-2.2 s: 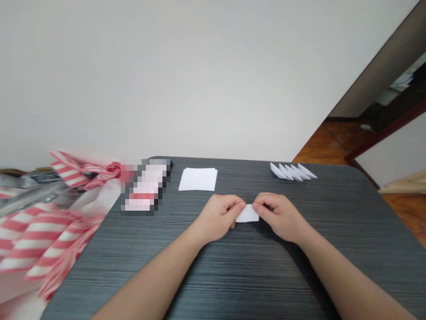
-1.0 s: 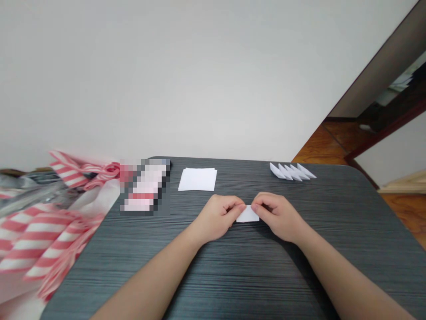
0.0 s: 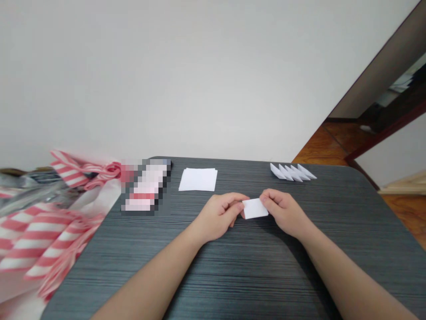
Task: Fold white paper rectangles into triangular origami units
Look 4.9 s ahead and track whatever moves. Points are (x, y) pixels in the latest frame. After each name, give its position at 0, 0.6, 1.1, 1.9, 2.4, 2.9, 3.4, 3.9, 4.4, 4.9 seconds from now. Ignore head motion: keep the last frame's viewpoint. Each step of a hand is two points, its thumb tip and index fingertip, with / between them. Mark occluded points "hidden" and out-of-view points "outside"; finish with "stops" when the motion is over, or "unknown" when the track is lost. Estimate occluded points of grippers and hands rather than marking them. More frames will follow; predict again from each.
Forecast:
left hand: (244, 205)/(251, 204) (245, 206)/(249, 207) (244, 202)/(246, 205) (247, 205)/(248, 214) (246, 206)/(246, 218) (247, 207)/(248, 216) (247, 206)/(244, 223) stops
right hand: (261, 198)/(265, 210) (259, 200)/(262, 211) (250, 219)/(254, 205) (257, 205)/(256, 208) (257, 205)/(256, 200) (257, 204)/(256, 195) (257, 204)/(256, 195) (255, 205)/(253, 197) (251, 209)/(252, 209) (252, 208)/(254, 212)

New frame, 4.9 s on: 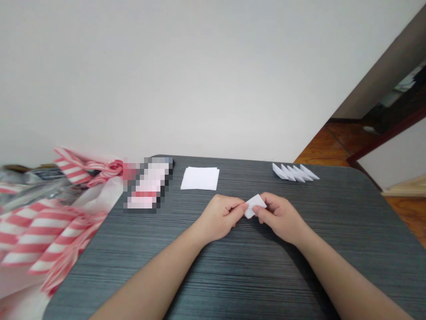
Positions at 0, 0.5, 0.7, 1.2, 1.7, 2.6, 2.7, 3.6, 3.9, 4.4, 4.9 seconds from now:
left hand: (248, 206)/(243, 224) (248, 207)/(250, 221) (247, 207)/(249, 221) (249, 209)/(249, 218) (244, 205)/(247, 211) (245, 206)/(243, 218) (245, 206)/(242, 218) (247, 207)/(246, 219) (248, 208)/(247, 218) (247, 208)/(244, 220) (246, 206)/(242, 221)

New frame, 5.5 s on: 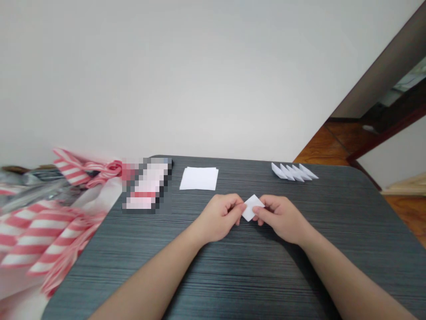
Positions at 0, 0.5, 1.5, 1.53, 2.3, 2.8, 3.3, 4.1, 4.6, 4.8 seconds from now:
left hand: (245, 206)/(240, 220) (246, 207)/(242, 218) (247, 204)/(241, 210) (246, 205)/(242, 210) (249, 207)/(246, 214) (246, 199)/(245, 201) (246, 203)/(243, 201) (247, 208)/(250, 206) (250, 209)/(251, 210) (249, 208)/(249, 211)
right hand: (254, 210)/(255, 219) (254, 210)/(259, 222) (254, 208)/(256, 213) (253, 208)/(254, 212) (253, 208)/(251, 209) (259, 207)/(254, 207) (254, 213)/(252, 212) stops

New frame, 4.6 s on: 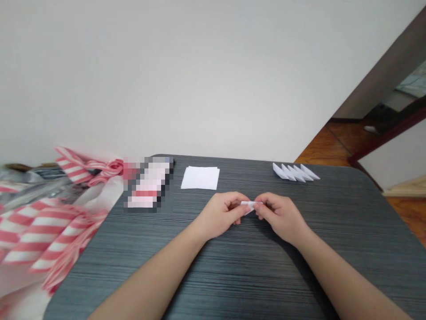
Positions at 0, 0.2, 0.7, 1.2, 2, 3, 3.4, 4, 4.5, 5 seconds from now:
left hand: (251, 209)/(251, 209) (250, 207)/(250, 210) (247, 206)/(249, 209) (247, 204)/(248, 207) (244, 204)/(250, 206) (245, 203)/(247, 208) (247, 203)/(248, 208) (249, 210)/(250, 207) (250, 211)/(248, 211) (249, 211)/(246, 220)
right hand: (254, 205)/(254, 210) (254, 206)/(253, 211) (255, 206)/(255, 214) (258, 206)/(258, 208) (258, 201)/(258, 202) (256, 204)/(255, 210) (255, 206)/(255, 213) stops

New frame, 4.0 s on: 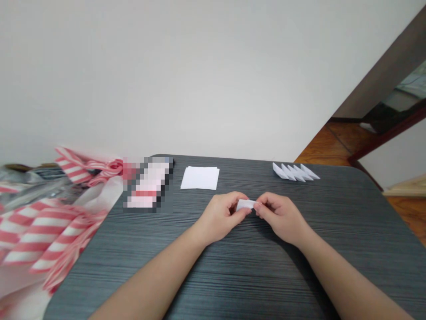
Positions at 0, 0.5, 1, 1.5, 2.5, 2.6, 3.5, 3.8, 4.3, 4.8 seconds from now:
left hand: (250, 211)/(250, 207) (250, 212)/(249, 211) (249, 211)/(247, 221) (250, 208)/(248, 219) (249, 211)/(248, 221) (249, 212)/(246, 221) (248, 206)/(244, 219) stops

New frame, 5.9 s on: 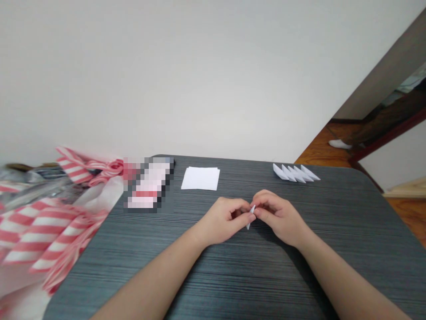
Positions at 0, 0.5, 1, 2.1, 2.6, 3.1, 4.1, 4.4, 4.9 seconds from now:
folded white paper: (252, 214) (249, 209) (247, 207) (256, 212) (256, 207) (257, 209) (257, 213) stops
left hand: (255, 217)/(252, 223) (254, 212)/(255, 213) (252, 211)/(252, 207) (252, 210)/(250, 216) (251, 205)/(249, 218) (254, 207)/(249, 222) (253, 209)/(248, 230) (253, 210)/(248, 230) (253, 210)/(247, 225)
right hand: (255, 211)/(252, 211) (254, 208)/(251, 209) (253, 207)/(252, 207) (256, 204)/(257, 212) (258, 206)/(259, 215) (258, 208)/(258, 217) (259, 211)/(263, 222) stops

